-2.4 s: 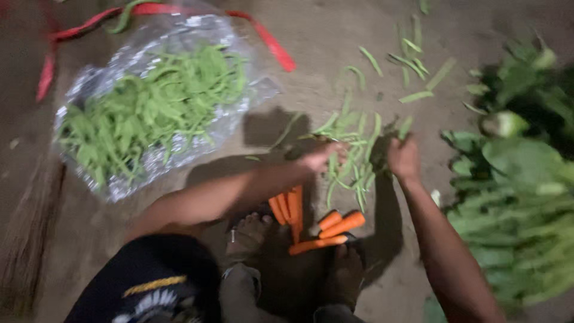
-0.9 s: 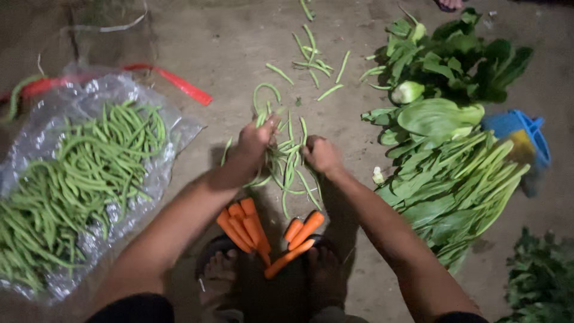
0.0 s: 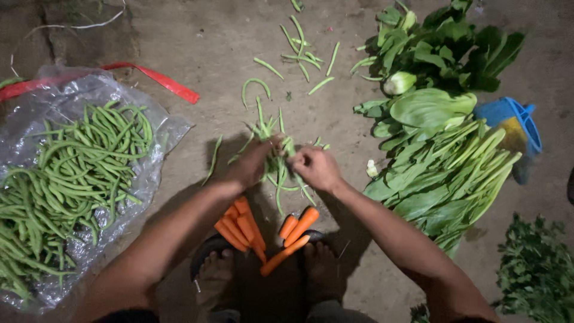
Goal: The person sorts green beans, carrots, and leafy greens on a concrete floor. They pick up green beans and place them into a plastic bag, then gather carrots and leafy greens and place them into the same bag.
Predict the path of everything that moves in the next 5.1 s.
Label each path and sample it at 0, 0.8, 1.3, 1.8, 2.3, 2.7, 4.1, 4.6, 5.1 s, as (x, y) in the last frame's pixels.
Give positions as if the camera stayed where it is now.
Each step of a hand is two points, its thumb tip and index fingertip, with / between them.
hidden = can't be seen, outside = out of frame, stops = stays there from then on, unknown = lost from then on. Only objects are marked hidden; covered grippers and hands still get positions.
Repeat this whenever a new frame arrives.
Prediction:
large handful of green beans: (274, 148) (272, 155) (265, 157) (261, 149) (249, 143) (268, 133) (230, 140) (61, 164) hidden
left hand: (276, 140)/(279, 145) (269, 139)/(279, 152) (269, 144)/(272, 153) (261, 127)/(263, 131) (253, 119)/(252, 114) (275, 115)/(278, 112) (234, 123)/(244, 118) (52, 137)/(53, 156) (93, 179)/(59, 160)
right hand: (294, 161)/(301, 161) (308, 144)/(316, 143) (310, 156)/(310, 149) (322, 157)/(316, 140) (295, 182)/(299, 173) (279, 131)/(283, 124) (287, 137)/(281, 131) (313, 160)/(310, 157) (317, 162)/(321, 156)

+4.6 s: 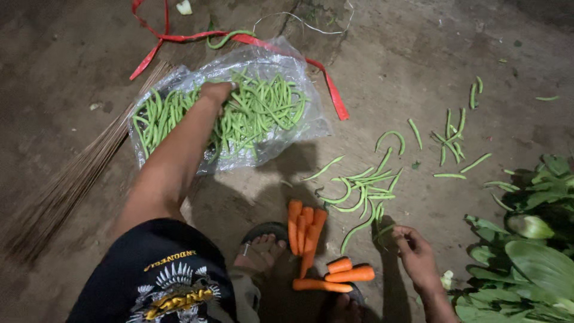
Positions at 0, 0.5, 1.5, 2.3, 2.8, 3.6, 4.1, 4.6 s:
handful of green beans: (363, 188) (363, 188) (363, 188) (346, 190) (325, 171) (335, 188) (289, 151) (289, 182)
left hand: (240, 84)/(228, 95) (240, 126)/(231, 100) (338, 213)/(349, 199) (340, 209)/(336, 209) (318, 170)/(319, 157) (331, 199)/(328, 187) (287, 168)/(289, 165) (273, 193)/(281, 178)
right hand: (397, 235)/(394, 230) (402, 240)/(407, 238) (411, 227)/(399, 221) (395, 235)/(398, 226) (370, 207)/(374, 202) (360, 205)/(369, 193) (466, 216)/(472, 224) (426, 227)/(430, 223)

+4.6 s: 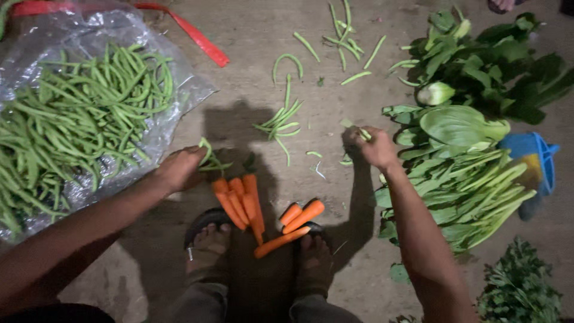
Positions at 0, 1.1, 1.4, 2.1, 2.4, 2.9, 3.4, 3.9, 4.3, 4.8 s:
handful of green beans: (210, 158) (275, 117) (265, 128) (247, 133) (282, 131) (275, 132) (190, 119) (65, 72) hidden hidden
left hand: (202, 176)/(201, 157) (277, 133)/(269, 121) (263, 130)/(258, 123) (252, 122)/(255, 121) (282, 106)/(296, 118) (277, 119)/(283, 123) (199, 106)/(199, 112) (81, 62)/(57, 67) (133, 100)/(100, 67) (208, 124)/(202, 104)
right hand: (355, 135)/(358, 129) (347, 128)/(342, 132) (311, 156)/(315, 141) (283, 142)/(284, 144) (303, 108)/(289, 118) (282, 117)/(269, 120) (314, 172)/(321, 154) (323, 180)/(335, 150) (323, 180)/(335, 152) (356, 126)/(357, 117)

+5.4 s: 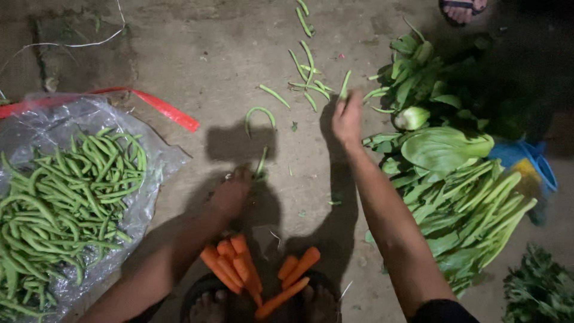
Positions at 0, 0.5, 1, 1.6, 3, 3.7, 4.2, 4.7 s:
handful of green beans: (253, 172) (246, 179) (248, 120) (257, 143) (216, 215) (263, 158) (249, 159) (232, 159)
left hand: (251, 197)/(249, 170) (240, 186)/(238, 174) (246, 116)/(236, 103) (255, 134)/(264, 129) (231, 199)/(235, 209) (273, 143)/(263, 147) (173, 127)/(181, 128) (241, 139)/(252, 142)
right hand: (338, 92)/(343, 85) (330, 80)/(340, 68) (304, 101)/(319, 95) (344, 129)/(339, 136) (328, 88)/(337, 97) (276, 153)/(282, 146) unknown

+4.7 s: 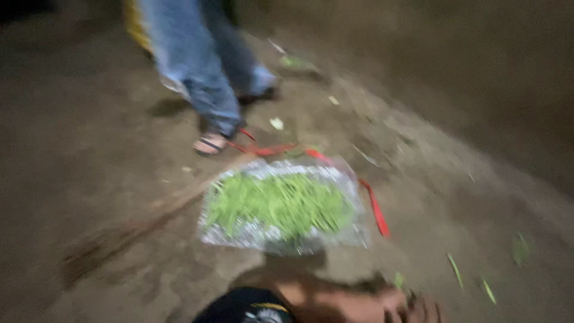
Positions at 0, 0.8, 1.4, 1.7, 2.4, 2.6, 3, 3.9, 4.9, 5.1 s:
handful of green beans: (399, 289) (293, 190) hidden hidden hidden hidden hidden hidden hidden hidden
small bunch of green beans: hidden hidden hidden hidden hidden hidden (491, 291) (522, 267) (537, 289) outside
left hand: (419, 284)/(421, 294) (304, 195)/(301, 193) (285, 204)/(282, 185) (291, 201)/(284, 190) outside outside (377, 295)/(394, 279) (371, 292)/(385, 282) (356, 301)/(373, 288) (354, 296)/(372, 281)

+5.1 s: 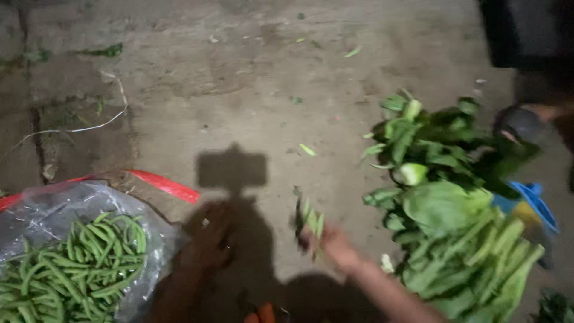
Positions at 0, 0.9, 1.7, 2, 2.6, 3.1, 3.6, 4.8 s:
thick orange carrot: outside outside outside outside outside outside (293, 306) (143, 228)
large orange carrot: outside outside outside outside outside outside outside (45, 291)
small bunch of green beans: (312, 224) (106, 257) hidden hidden hidden hidden hidden hidden
left hand: (230, 245)/(230, 215) (128, 251)/(103, 240) (212, 315)/(218, 290) (255, 297)/(255, 276) outside outside/(237, 316) (281, 316)/(289, 306) (56, 271)/(25, 265)
right hand: (308, 228)/(302, 227) outside/(298, 303) (393, 276)/(393, 263) (400, 259)/(402, 247) outside outside outside/(288, 307) (295, 311)/(289, 290)

